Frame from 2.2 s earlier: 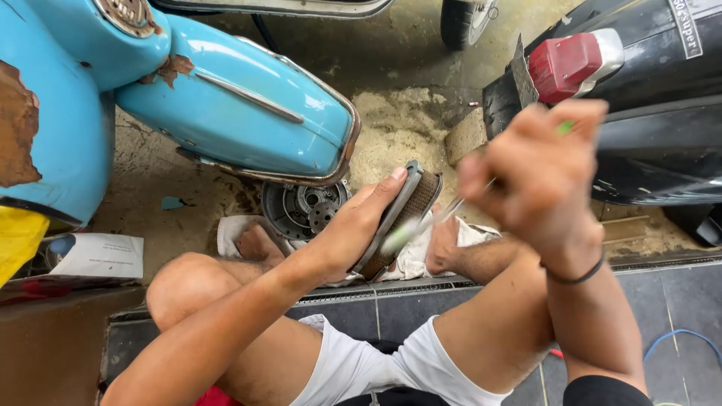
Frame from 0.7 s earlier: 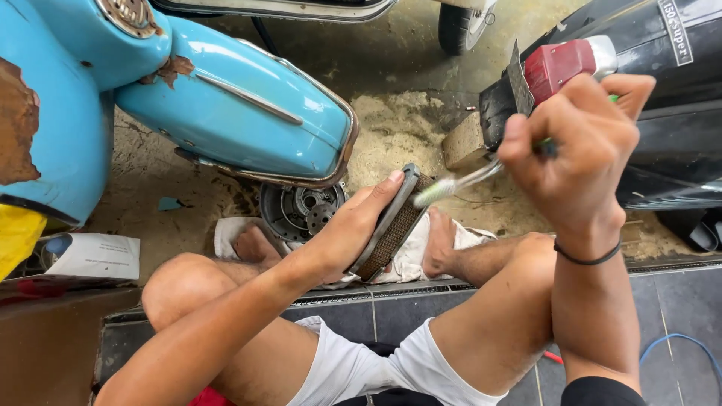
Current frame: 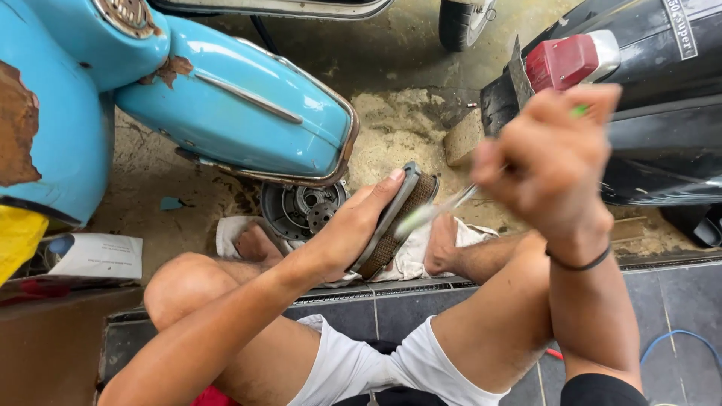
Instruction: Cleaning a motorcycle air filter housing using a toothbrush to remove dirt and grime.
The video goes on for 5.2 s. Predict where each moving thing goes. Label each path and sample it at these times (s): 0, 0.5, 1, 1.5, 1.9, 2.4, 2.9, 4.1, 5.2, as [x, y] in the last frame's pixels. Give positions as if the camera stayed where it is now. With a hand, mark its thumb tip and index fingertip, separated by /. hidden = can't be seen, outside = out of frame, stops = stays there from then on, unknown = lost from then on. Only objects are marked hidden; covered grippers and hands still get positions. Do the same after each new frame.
green and clear toothbrush: [479, 184] [478, 187] [437, 231] [507, 170] [505, 164] [436, 230] [463, 209] [482, 185] [502, 158]
left hand: [391, 174]/[411, 211] [389, 174]/[411, 207] [395, 180]/[409, 220] [396, 178]/[408, 221] [390, 172]/[405, 208] [391, 176]/[413, 211] [394, 174]/[414, 206] [378, 164]/[404, 191] [391, 172]/[409, 202]
right hand: [489, 141]/[507, 162] [483, 144]/[504, 172] [426, 190]/[455, 219] [519, 126]/[541, 157] [517, 119]/[534, 148] [430, 186]/[456, 215] [459, 164]/[483, 194] [479, 134]/[508, 175] [506, 114]/[527, 142]

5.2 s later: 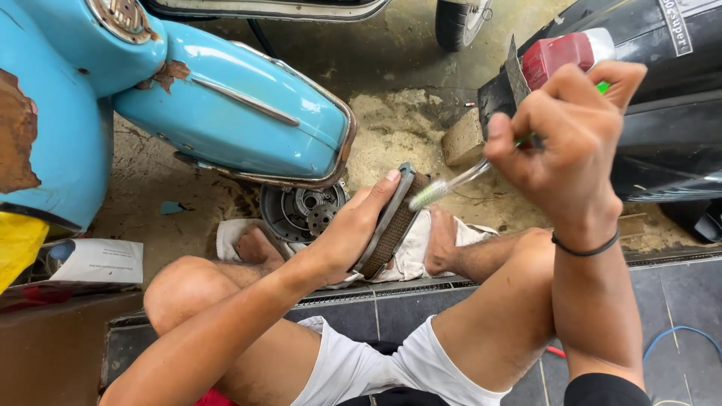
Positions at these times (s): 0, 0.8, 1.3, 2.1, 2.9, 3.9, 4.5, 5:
oval mesh air filter with gray rim: [390, 222] [397, 234] [397, 231] [401, 236] [399, 236] [400, 237] stops
green and clear toothbrush: [496, 159] [467, 216] [467, 203] [508, 179] [498, 187] [507, 173] [508, 174] [468, 211]
left hand: [387, 175]/[406, 204] [398, 190]/[412, 232] [397, 190]/[412, 232] [406, 194]/[414, 233] [403, 195]/[405, 239] [404, 195]/[407, 237] [403, 195]/[408, 241] [408, 202]/[411, 244]
right hand: [499, 115]/[521, 143] [461, 167]/[487, 200] [462, 161]/[484, 187] [508, 132]/[535, 166] [499, 143]/[518, 173] [507, 125]/[534, 159] [503, 131]/[529, 153] [467, 164]/[492, 193]

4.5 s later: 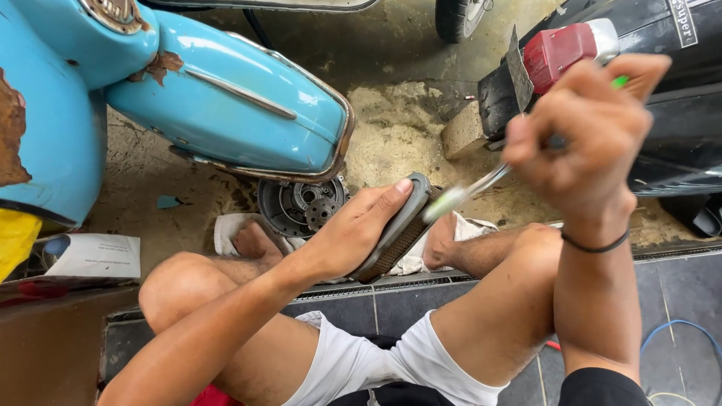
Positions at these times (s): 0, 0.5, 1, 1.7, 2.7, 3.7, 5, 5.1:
oval mesh air filter with gray rim: [398, 230] [403, 233] [398, 225] [401, 228] [397, 224] [395, 222] [391, 218] [388, 217]
green and clear toothbrush: [511, 165] [469, 203] [480, 194] [464, 207] [450, 219] [497, 168] [482, 167] [497, 150]
left hand: [402, 187]/[408, 234] [408, 194]/[411, 237] [403, 184]/[410, 226] [405, 189]/[410, 234] [400, 181]/[411, 224] [398, 177]/[407, 219] [391, 173]/[402, 219] [391, 170]/[402, 214]
right hand: [505, 119]/[532, 142] [469, 154]/[494, 184] [475, 146]/[500, 177] [454, 158]/[483, 185] [440, 176]/[468, 208] [497, 128]/[514, 145] [483, 127]/[506, 148] [496, 106]/[521, 135]

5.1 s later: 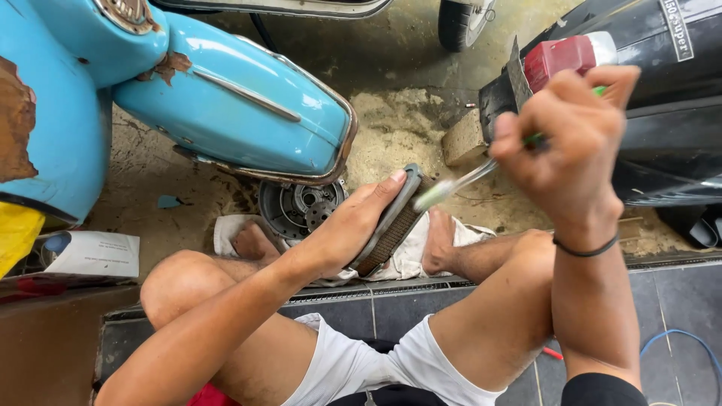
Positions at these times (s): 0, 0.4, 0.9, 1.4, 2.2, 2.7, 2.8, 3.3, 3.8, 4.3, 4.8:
oval mesh air filter with gray rim: [391, 222] [394, 225] [399, 229] [398, 230] [398, 229] [403, 230] [399, 231] [395, 227] [385, 211] [365, 188] [365, 190]
green and clear toothbrush: [500, 159] [484, 177] [445, 220] [518, 167] [482, 195] [452, 222] [499, 182] [487, 180] [495, 166] [447, 178] [453, 152]
left hand: [395, 176]/[405, 219] [399, 179]/[407, 225] [402, 187]/[408, 231] [404, 189]/[409, 233] [402, 190]/[414, 225] [409, 191]/[412, 234] [405, 188]/[413, 234] [401, 182]/[409, 226] [394, 183]/[419, 181] [345, 140]/[383, 169] [353, 141]/[384, 174]
right hand: [500, 116]/[524, 145] [488, 135]/[509, 157] [428, 181]/[459, 209] [521, 122]/[543, 155] [485, 152]/[506, 181] [438, 178]/[473, 214] [494, 144]/[515, 165] [460, 139]/[507, 168] [471, 155]/[512, 158] [449, 184]/[445, 167] [465, 158]/[453, 140]

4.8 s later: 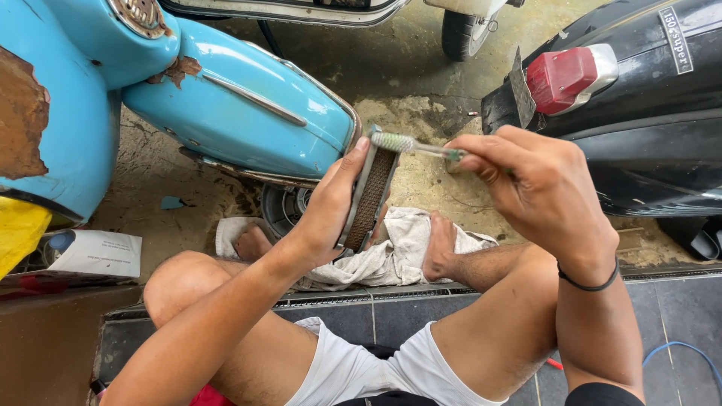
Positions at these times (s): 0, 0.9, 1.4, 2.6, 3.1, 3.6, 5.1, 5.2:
oval mesh air filter with gray rim: [370, 192] [391, 212] [393, 215] [395, 221] [395, 223] stops
green and clear toothbrush: [456, 155] [491, 150] [463, 193] [503, 155] [467, 189] [463, 186] [500, 155] [484, 173]
left hand: [358, 144]/[388, 176] [398, 177]/[419, 180] [405, 186]/[424, 197] [402, 181]/[418, 208] [401, 186]/[422, 208] [406, 191]/[424, 213] [404, 187]/[420, 208] [407, 189]/[426, 211]
right hand: [467, 161]/[456, 143] [468, 159]/[498, 147] [428, 218]/[463, 188] [461, 189]/[508, 155] [419, 231]/[463, 185] [427, 227]/[463, 181] [457, 192]/[503, 154] [430, 212]/[486, 172]

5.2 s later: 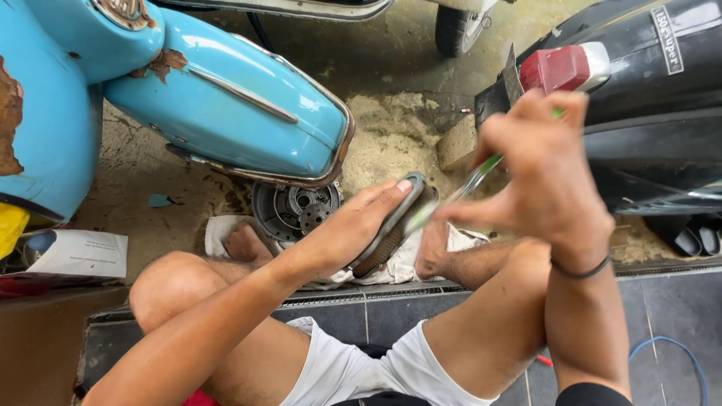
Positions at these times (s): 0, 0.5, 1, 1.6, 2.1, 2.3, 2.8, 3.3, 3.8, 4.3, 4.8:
oval mesh air filter with gray rim: [393, 226] [400, 227] [392, 224] [395, 222] [395, 222] [393, 217] [390, 210] [390, 205] [393, 219] [394, 222] [388, 220]
green and clear toothbrush: [479, 173] [446, 205] [465, 174] [449, 198] [443, 205] [472, 178] [427, 218] [459, 190] [469, 181] [446, 201] [493, 157]
left hand: [401, 188]/[420, 210] [412, 192]/[421, 221] [403, 185]/[418, 209] [402, 184]/[420, 210] [404, 185]/[423, 205] [396, 178]/[419, 198] [391, 169]/[413, 194] [387, 165]/[414, 182] [399, 180]/[421, 202] [402, 187]/[416, 208] [399, 184]/[418, 200]
right hand: [425, 212]/[482, 171] [399, 258]/[448, 206] [425, 203]/[457, 175] [400, 240]/[447, 204] [391, 254]/[439, 215] [420, 215]/[459, 185] [363, 269]/[419, 226] [390, 224]/[448, 197] [412, 219]/[455, 183] [392, 247]/[444, 212] [436, 199]/[480, 168]

